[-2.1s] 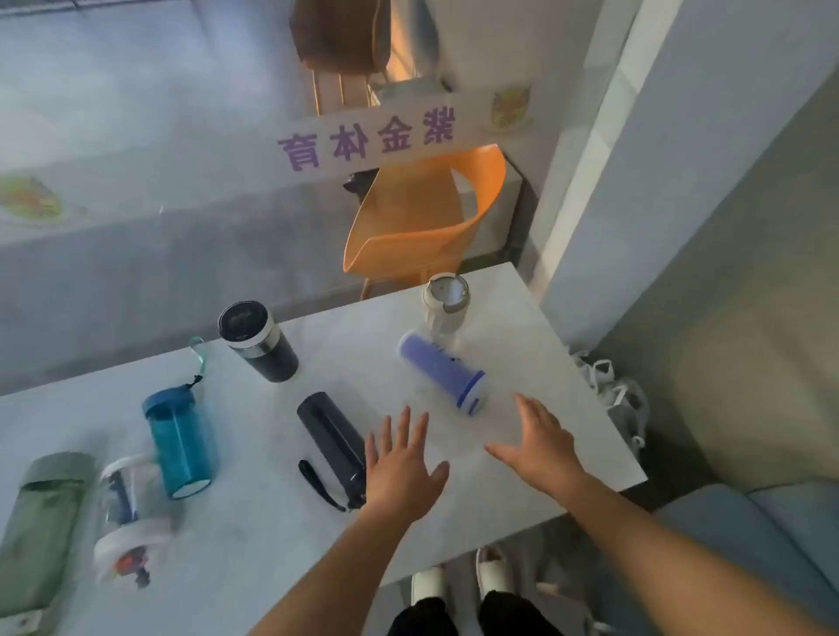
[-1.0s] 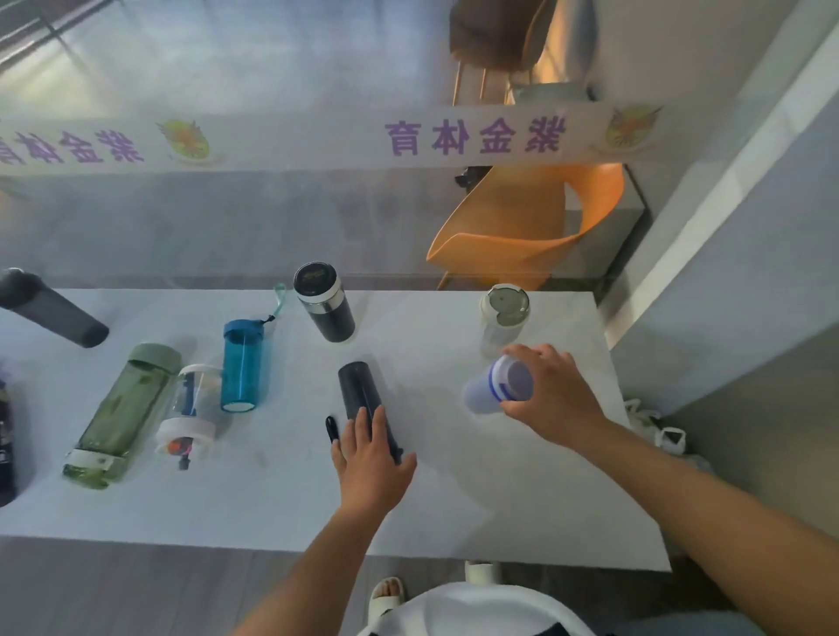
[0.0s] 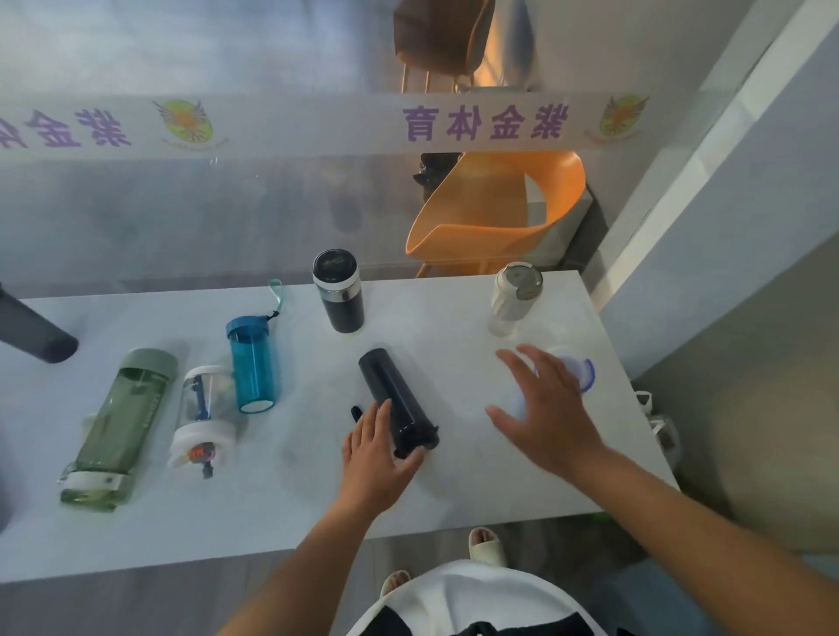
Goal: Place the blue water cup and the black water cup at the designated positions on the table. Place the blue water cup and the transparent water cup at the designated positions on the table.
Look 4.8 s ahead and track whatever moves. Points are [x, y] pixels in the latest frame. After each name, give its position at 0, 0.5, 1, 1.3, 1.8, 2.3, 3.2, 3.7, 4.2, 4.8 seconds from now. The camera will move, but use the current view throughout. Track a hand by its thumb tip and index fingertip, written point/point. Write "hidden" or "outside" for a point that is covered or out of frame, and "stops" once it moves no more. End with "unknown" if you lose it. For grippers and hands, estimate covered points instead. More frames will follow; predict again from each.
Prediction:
dark gray bottle with wrist strap: [396, 400] [390, 400] [394, 381] [406, 395] [407, 407] [414, 408] stops
teal translucent bottle: [250, 365] [250, 365] [250, 365] [250, 365] [250, 365] [250, 365] [255, 371] [284, 374] [295, 403] [303, 405]
left hand: [422, 442]/[387, 395] [341, 510]/[314, 454] [330, 469]/[314, 416] [315, 474]/[316, 419] [294, 483]/[313, 426] [270, 452]/[286, 423] [208, 425]/[178, 395] [204, 428]/[188, 392] [204, 431]/[195, 392] [112, 488]/[92, 460]
right hand: [488, 407]/[501, 354] [384, 449]/[417, 412] [398, 400]/[408, 353] [397, 403]/[401, 358] [386, 415]/[400, 363] [265, 385]/[288, 350] [223, 340]/[246, 318] [262, 387]/[282, 333] [265, 417]/[299, 365] [133, 459]/[144, 420]

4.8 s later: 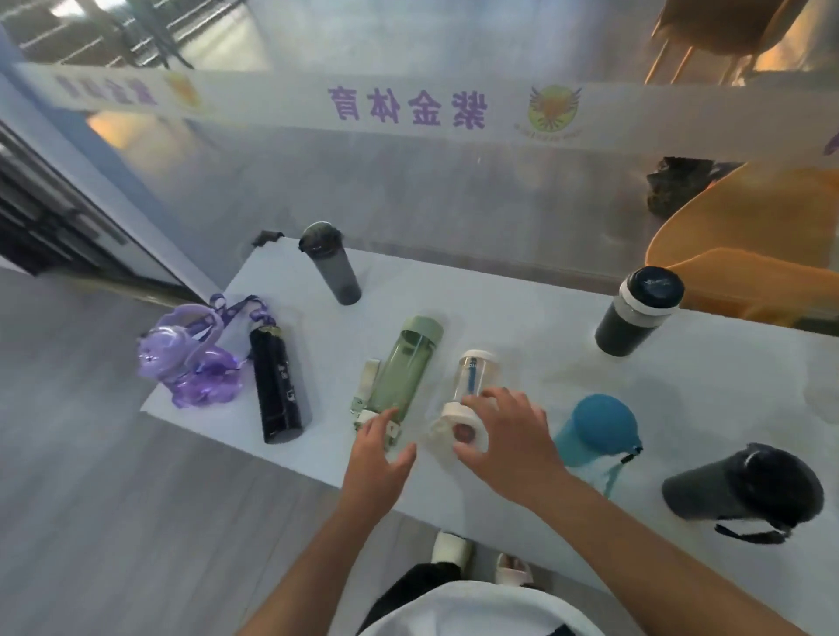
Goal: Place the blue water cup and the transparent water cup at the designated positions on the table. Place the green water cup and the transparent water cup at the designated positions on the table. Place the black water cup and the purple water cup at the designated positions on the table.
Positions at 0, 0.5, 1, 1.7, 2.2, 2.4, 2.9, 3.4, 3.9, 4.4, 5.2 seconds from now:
green translucent bottle: [400, 376] [400, 376] [394, 374] [377, 330] [369, 341] [368, 341] [367, 329] stops
clear straw cup with white lid: [469, 391] [469, 391] [469, 391] [469, 391] [469, 391] [469, 391] [472, 389] [471, 382] [467, 406] [462, 409] [477, 411]
left hand: [413, 447]/[396, 413] [404, 457]/[365, 410] [390, 441]/[377, 387] [382, 315]/[386, 287] [371, 326]/[385, 300] [373, 327]/[380, 280] [346, 439]/[346, 393] [371, 464]/[375, 420] [366, 473]/[377, 426] [366, 466]/[377, 424] [228, 447]/[199, 425]
right hand: [456, 436]/[459, 400] [450, 472]/[457, 419] [439, 450]/[452, 408] [437, 435]/[452, 408] [440, 439]/[455, 409] [434, 437]/[454, 404] [431, 405]/[489, 389] [447, 394]/[489, 360] [438, 405]/[459, 367] [441, 412]/[460, 373] [281, 441]/[299, 403]

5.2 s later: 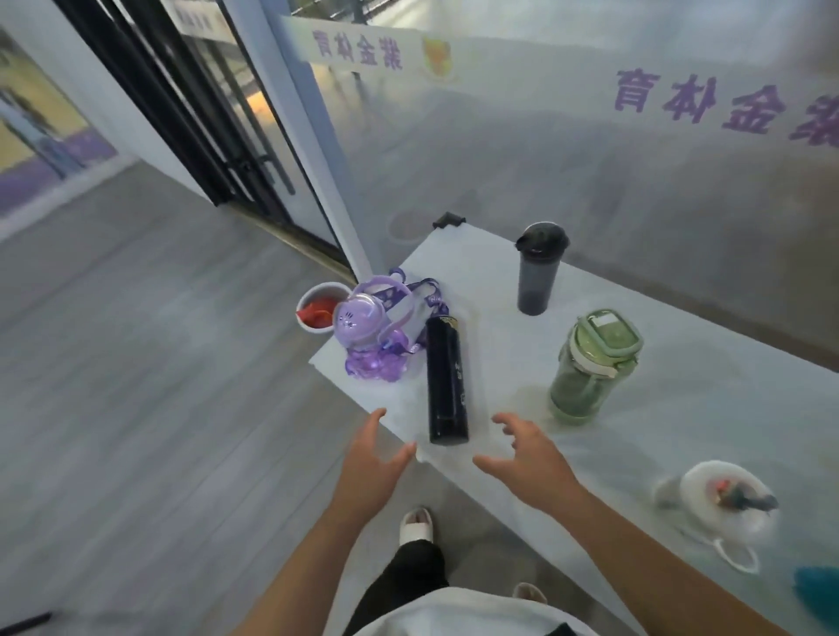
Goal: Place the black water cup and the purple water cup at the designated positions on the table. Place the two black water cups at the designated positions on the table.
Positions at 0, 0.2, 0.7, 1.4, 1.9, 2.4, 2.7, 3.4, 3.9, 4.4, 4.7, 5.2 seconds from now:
tall glossy black thermos: [447, 380] [447, 380] [440, 366] [439, 335] [454, 331] [454, 331] [454, 331] [454, 331] [454, 331] [454, 331] [462, 328] [438, 316]
purple bear-shaped bottle with strap: [375, 332] [375, 332] [354, 320] [365, 326] [360, 323] [366, 326] [389, 293] [434, 231] stops
smoky gray tumbler with black lid: [539, 268] [539, 268] [539, 268] [539, 268] [539, 268] [539, 268] [539, 268] [539, 268] [539, 268] [539, 268] [535, 262] [500, 260]
left hand: [416, 443]/[386, 407] [388, 407]/[350, 375] [358, 340]/[344, 296] [356, 347]/[354, 300] [336, 347]/[343, 297] [338, 313]/[354, 317] [362, 280]/[375, 284] [414, 200]/[419, 206] [399, 194]/[408, 207] [413, 260]/[431, 232] [440, 343]/[480, 288] [419, 330]/[445, 288]
right hand: [475, 458]/[490, 418] [453, 444]/[481, 411] [415, 412]/[441, 393] [431, 325]/[453, 291] [363, 285]/[397, 254] [353, 316]/[383, 318] [380, 274]/[395, 280] [426, 200]/[431, 214] [413, 199]/[436, 212] [452, 220]/[466, 213] [498, 244]/[549, 208] [476, 243]/[499, 216]

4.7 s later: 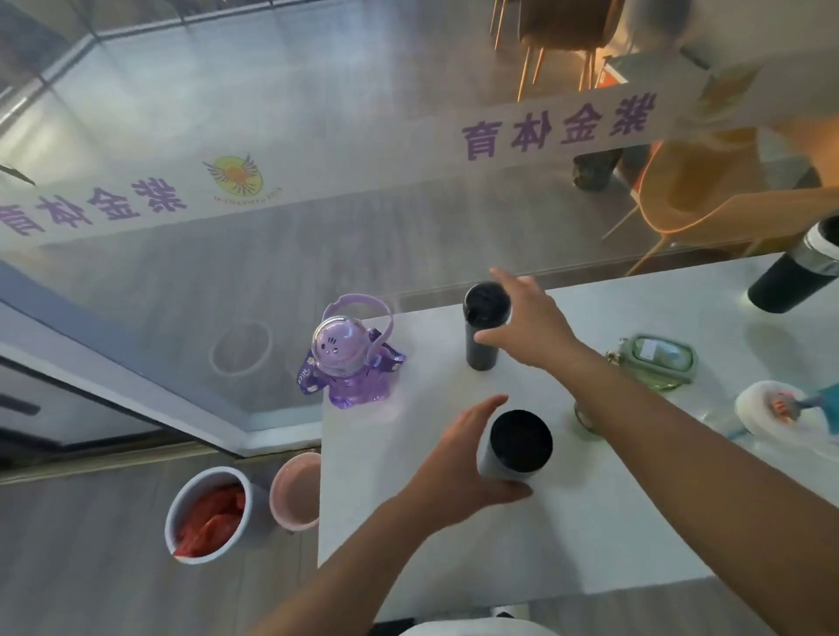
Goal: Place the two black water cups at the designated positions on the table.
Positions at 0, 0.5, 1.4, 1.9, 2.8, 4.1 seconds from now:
tall glossy black thermos: [515, 446] [475, 453] [438, 450] [441, 446] [499, 335] [496, 331]
smoky gray tumbler with black lid: [484, 324] [441, 340] [424, 347] stops
left hand: [534, 489]/[509, 395] [493, 491]/[471, 421] [455, 481]/[436, 420] [455, 458]/[432, 402] [429, 513]/[401, 454] [425, 532]/[407, 475]
right hand: [477, 336]/[491, 274] [434, 346]/[427, 304] [408, 354]/[401, 306] [444, 367]/[447, 338] [480, 324]/[496, 299] [482, 324]/[494, 287]

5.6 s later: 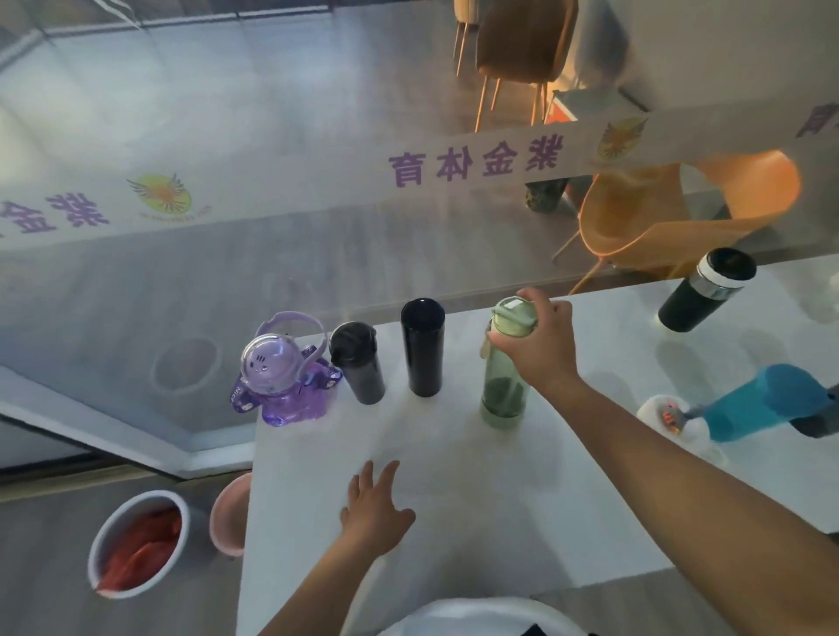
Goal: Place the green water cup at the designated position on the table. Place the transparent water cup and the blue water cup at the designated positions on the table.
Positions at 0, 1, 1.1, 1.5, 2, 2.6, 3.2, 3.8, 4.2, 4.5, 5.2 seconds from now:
green translucent bottle: [506, 363] [485, 328] [487, 330] stops
clear straw cup with white lid: [671, 425] [671, 425] [671, 425] [671, 425] [671, 425] [671, 425] [644, 423] [552, 347] [533, 344] [533, 343] [541, 344]
left hand: [408, 510]/[393, 457] [406, 514]/[388, 466] [406, 512]/[389, 464] [405, 514]/[392, 466] [406, 513]/[395, 466] [473, 523]/[465, 468] [517, 524]/[501, 467] [515, 542]/[494, 478] [522, 537]/[495, 481] [520, 538]/[494, 481] [567, 498]/[535, 450]
right hand: [486, 329]/[520, 294] [477, 317]/[491, 274] [479, 315]/[494, 273] [476, 323]/[490, 279] [478, 335]/[490, 284] [638, 429]/[662, 411] [652, 441]/[684, 401] [571, 363]/[572, 323] [548, 360]/[548, 324] [547, 359]/[545, 323] [683, 376]/[696, 336]

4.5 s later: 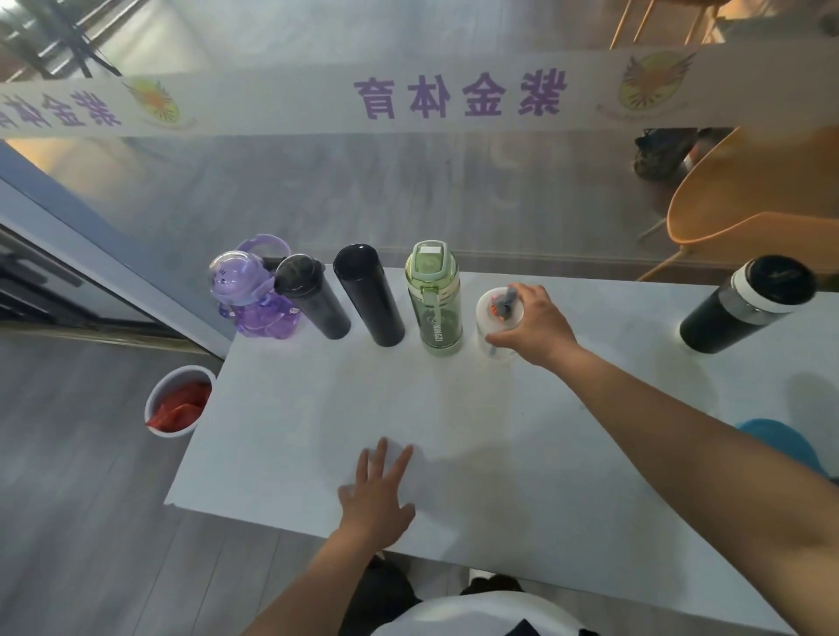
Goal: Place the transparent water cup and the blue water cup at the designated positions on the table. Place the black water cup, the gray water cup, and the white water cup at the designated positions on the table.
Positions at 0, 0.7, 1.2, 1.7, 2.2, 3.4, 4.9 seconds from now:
teal translucent bottle: [779, 441] [779, 441] [720, 449] [605, 360] [569, 329] [582, 325] [582, 325]
black flask with silver band: [746, 303] [746, 303] [746, 303] [746, 303] [746, 303] [729, 310] [680, 329]
left hand: [412, 501]/[409, 443] [464, 481]/[456, 427] [485, 499]/[483, 442] [475, 505]/[484, 446] [486, 499]/[489, 443] [541, 492]/[529, 434] [701, 491]/[693, 431]
right hand: [488, 339]/[506, 300] [602, 395]/[645, 355] [721, 470]/[760, 419] [609, 372]/[623, 319] [578, 335]/[574, 288] [737, 312]/[745, 258] outside

